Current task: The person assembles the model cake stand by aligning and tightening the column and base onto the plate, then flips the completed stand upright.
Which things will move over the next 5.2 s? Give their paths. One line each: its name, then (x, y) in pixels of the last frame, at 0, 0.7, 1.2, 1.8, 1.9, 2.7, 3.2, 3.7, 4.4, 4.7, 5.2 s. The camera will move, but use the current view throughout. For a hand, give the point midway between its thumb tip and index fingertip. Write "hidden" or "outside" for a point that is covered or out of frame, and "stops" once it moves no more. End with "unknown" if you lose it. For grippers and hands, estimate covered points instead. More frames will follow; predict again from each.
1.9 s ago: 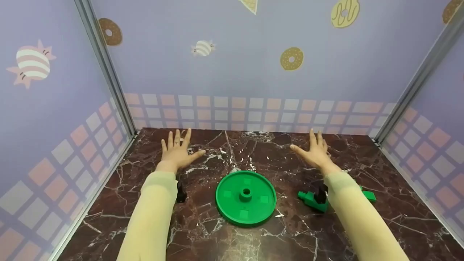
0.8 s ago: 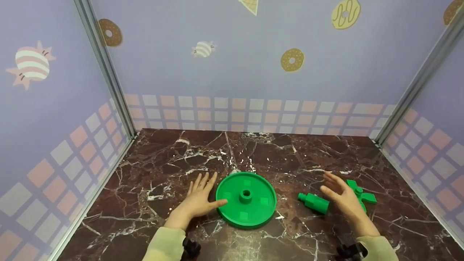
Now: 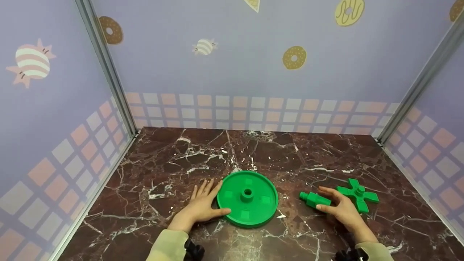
green cylindrical column: (316, 200) (317, 201) (318, 198) (314, 193) (312, 192) (291, 181) (269, 175) (254, 179) (250, 183) stops
right hand: (314, 191) (313, 196) (315, 193) (314, 187) (313, 186) (289, 171) (266, 169) (251, 171) (246, 175) stops

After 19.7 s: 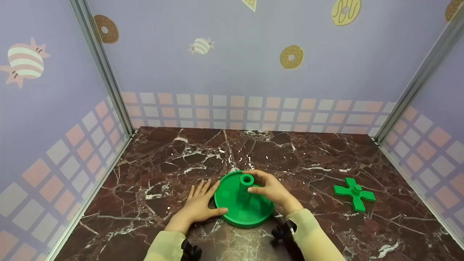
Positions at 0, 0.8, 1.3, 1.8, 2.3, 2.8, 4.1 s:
right hand: (242, 178) (241, 179) (242, 179) (242, 179) (242, 179) (242, 180) (286, 177)

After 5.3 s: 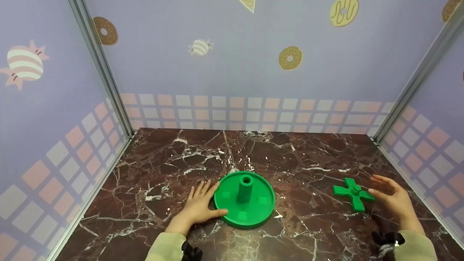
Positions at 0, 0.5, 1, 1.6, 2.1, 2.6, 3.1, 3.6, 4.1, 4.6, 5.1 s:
green cross-shaped base: (354, 193) (354, 193) (353, 194) (346, 189) (331, 178) (316, 172) (302, 172) (287, 166) (264, 165) (250, 170) (246, 175)
right hand: (366, 178) (359, 189) (356, 194) (349, 190) (336, 178) (323, 173) (309, 171) (295, 165) (274, 162) (259, 166) (256, 170)

